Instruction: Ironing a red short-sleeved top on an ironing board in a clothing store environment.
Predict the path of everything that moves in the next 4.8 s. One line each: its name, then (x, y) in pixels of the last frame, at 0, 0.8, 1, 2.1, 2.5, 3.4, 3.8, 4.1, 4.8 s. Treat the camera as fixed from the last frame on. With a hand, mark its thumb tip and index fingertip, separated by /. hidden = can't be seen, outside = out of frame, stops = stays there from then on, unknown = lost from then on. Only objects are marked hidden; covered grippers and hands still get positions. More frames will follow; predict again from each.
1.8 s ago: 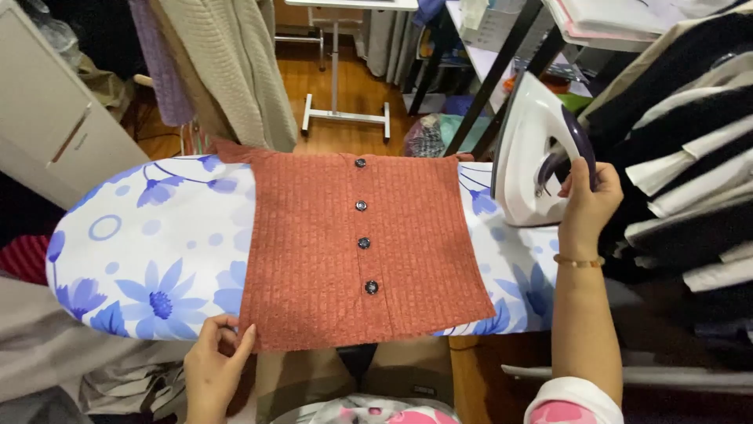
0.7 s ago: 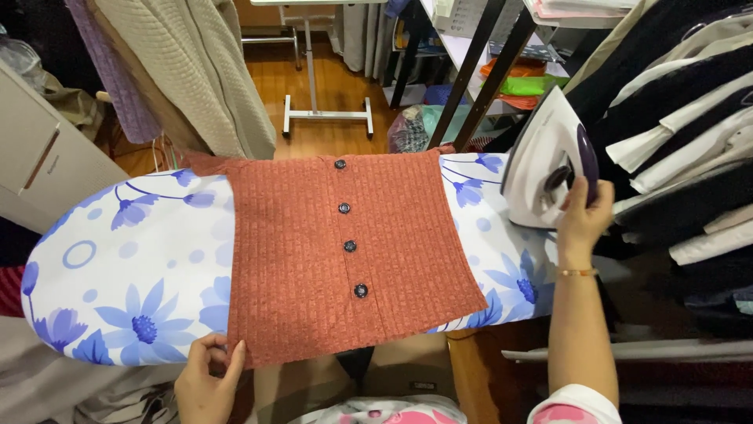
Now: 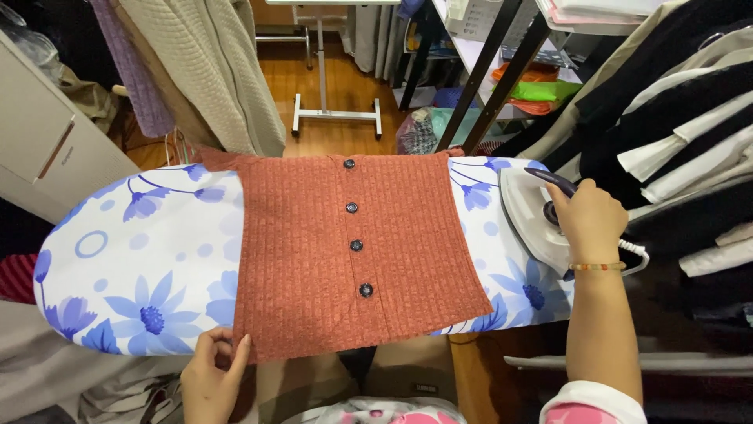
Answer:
red ribbed short-sleeved top: (353, 250) (306, 265) (306, 248) (367, 265) (380, 267) (365, 300) (342, 257) (344, 265) (339, 258)
white and purple iron: (549, 220) (593, 229) stops
left hand: (246, 342)/(233, 339) (194, 373)/(205, 368) (183, 323)/(197, 323) (400, 358)/(408, 338) (364, 344)/(370, 300) (229, 314)/(203, 302) (239, 175)/(231, 169) (244, 204)/(235, 206) (227, 183)/(205, 188)
right hand: (550, 185)/(580, 207) (378, 210)/(387, 200) (377, 211)/(386, 198) (383, 240)/(366, 232) (377, 362)/(388, 352) (522, 223)/(526, 228) (416, 151)/(421, 152) (414, 190)/(424, 187) (422, 165)/(436, 164)

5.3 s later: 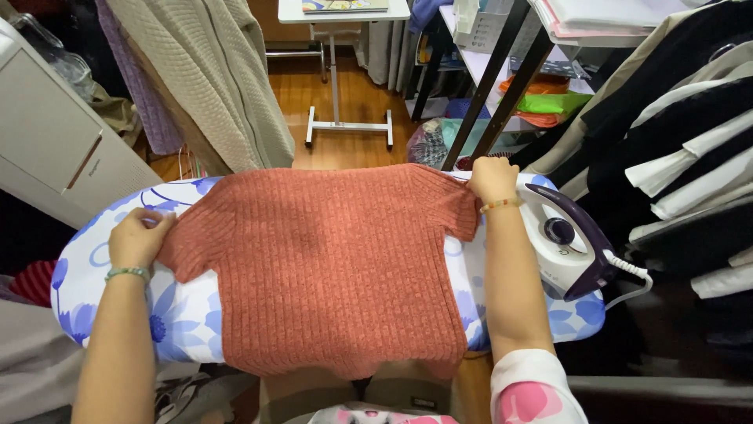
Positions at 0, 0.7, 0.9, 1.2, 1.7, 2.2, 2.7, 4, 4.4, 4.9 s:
red ribbed short-sleeved top: (335, 266) (330, 265) (330, 262) (329, 263) (325, 279) (326, 272) stops
white and purple iron: (562, 239) (562, 239) (562, 239) (562, 239) (562, 239) (562, 239) (562, 239) (452, 232) (433, 235) (443, 230)
left hand: (174, 214)/(163, 223) (135, 269)/(109, 268) (202, 308)/(200, 309) (232, 320)/(220, 328) (203, 359)/(192, 366) (252, 321)/(248, 313) (293, 293)/(290, 267) (298, 294)/(289, 259) stops
right hand: (476, 182)/(478, 179) (438, 286)/(457, 294) (445, 307)/(465, 321) (447, 316)/(463, 329) (451, 361)/(468, 372) (479, 277)/(474, 270) (417, 240)/(408, 214) (471, 202)/(505, 210) (447, 209)/(479, 214) (443, 202)/(478, 208)

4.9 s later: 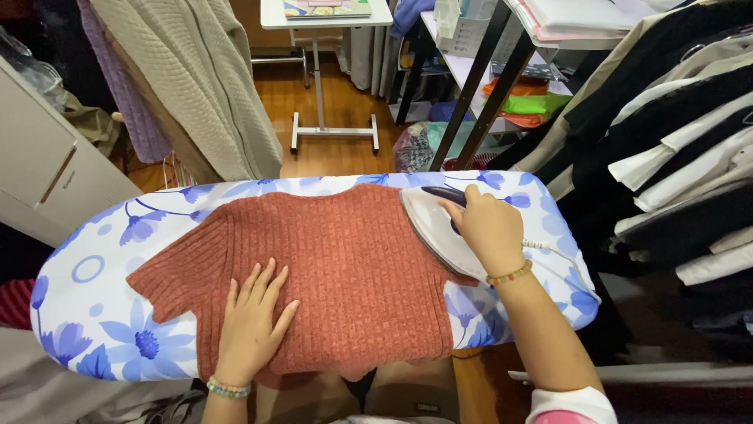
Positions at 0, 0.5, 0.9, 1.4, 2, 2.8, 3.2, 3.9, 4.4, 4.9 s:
white and purple iron: (453, 232) (461, 233) (458, 241) (442, 226) (437, 224) (493, 246) (416, 230) (408, 207) (439, 204) (441, 234)
right hand: (439, 205)/(475, 210) (449, 208)/(484, 215) (452, 219)/(483, 220) (428, 211)/(466, 209) (423, 199)/(456, 201) (485, 217)/(521, 222) (412, 223)/(444, 213) (392, 187)/(426, 184) (429, 177)/(460, 179) (428, 211)/(466, 213)

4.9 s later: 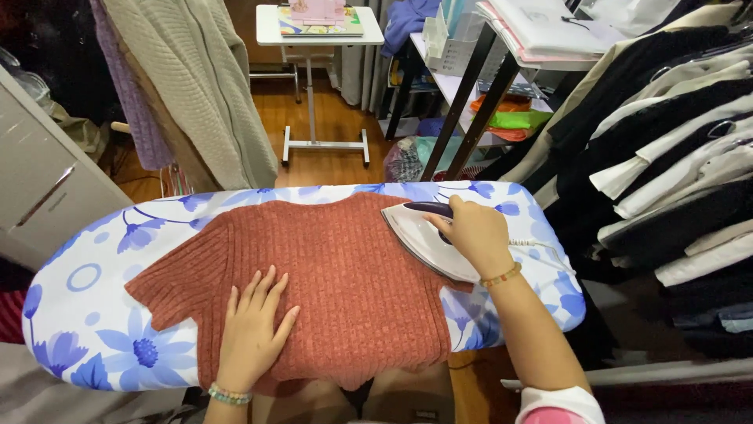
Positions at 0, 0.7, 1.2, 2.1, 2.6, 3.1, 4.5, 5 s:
white and purple iron: (438, 240) (446, 232) (449, 231) (458, 238) (461, 238) (460, 242) (363, 257) (333, 220)
left hand: (297, 309)/(287, 276) (296, 309)/(286, 276) (297, 309)/(287, 275) (296, 310)/(286, 276) (298, 309)/(287, 276) (299, 309)/(287, 275) (291, 306)/(257, 269) (228, 294)/(199, 270)
right hand: (425, 218)/(461, 221) (444, 196)/(460, 214) (455, 194)/(466, 215) (468, 201)/(478, 222) (471, 201)/(482, 222) (473, 205)/(483, 225) (352, 217)/(370, 228) (322, 183)/(336, 191)

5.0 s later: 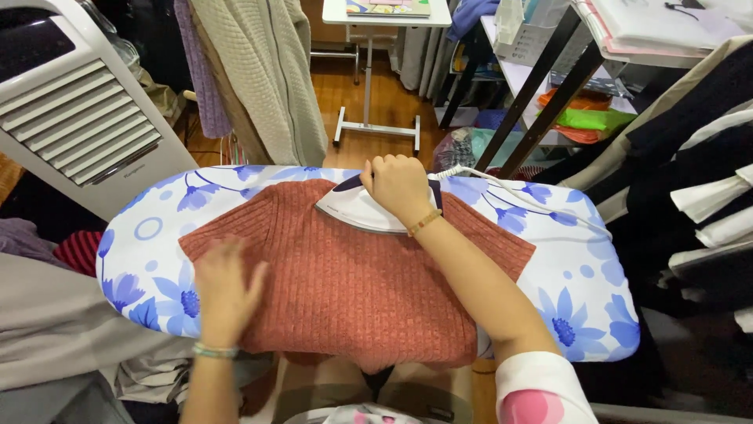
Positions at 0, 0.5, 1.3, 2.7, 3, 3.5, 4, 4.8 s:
red ribbed short-sleeved top: (353, 271) (350, 270) (348, 273) (348, 278) (349, 279) (351, 290) stops
white and purple iron: (373, 205) (377, 203) (331, 194) (329, 210) (331, 224) (323, 236) (310, 239) (295, 260)
left hand: (267, 263)/(244, 236) (206, 235)/(189, 238) (186, 239)/(166, 229) (182, 239)/(172, 231) (182, 238)/(172, 231) (181, 241)/(161, 235) (181, 243)/(195, 234) (184, 242)/(197, 228)
right hand: (367, 167)/(380, 177) (374, 166)/(385, 177) (316, 156)/(331, 167) (321, 173)/(332, 182) (316, 186)/(331, 192) (305, 197)/(321, 203) (295, 203)/(309, 210) (273, 228)/(288, 233)

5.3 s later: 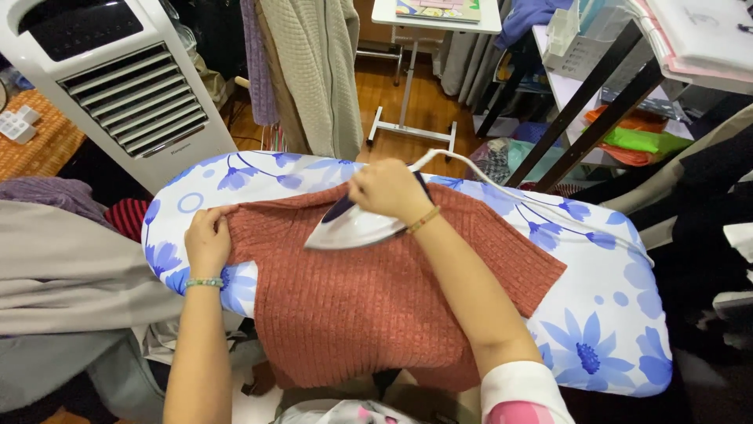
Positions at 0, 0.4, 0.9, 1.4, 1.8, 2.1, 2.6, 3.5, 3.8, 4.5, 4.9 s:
white and purple iron: (362, 220) (372, 196) (367, 192) (349, 199) (330, 189) (324, 189) (313, 197) (310, 201) (317, 192) (295, 213) (286, 222)
left hand: (223, 218)/(235, 209) (222, 218)/(235, 208) (222, 218)/(234, 208) (224, 217)/(235, 207) (224, 217)/(234, 206) (223, 217)/(232, 207) (220, 217)/(230, 207) (219, 218)/(229, 206) (220, 217)/(229, 207) (218, 213)/(217, 204) (216, 214)/(217, 204)
right hand: (350, 187)/(364, 191) (366, 161)/(379, 171) (358, 155)/(371, 165) (338, 161)/(353, 167) (316, 152)/(329, 161) (311, 150)/(322, 161) (297, 159)/(308, 168) (293, 162)/(305, 169) (304, 152)/(316, 163) (277, 172)/(289, 180) (266, 183)/(277, 190)

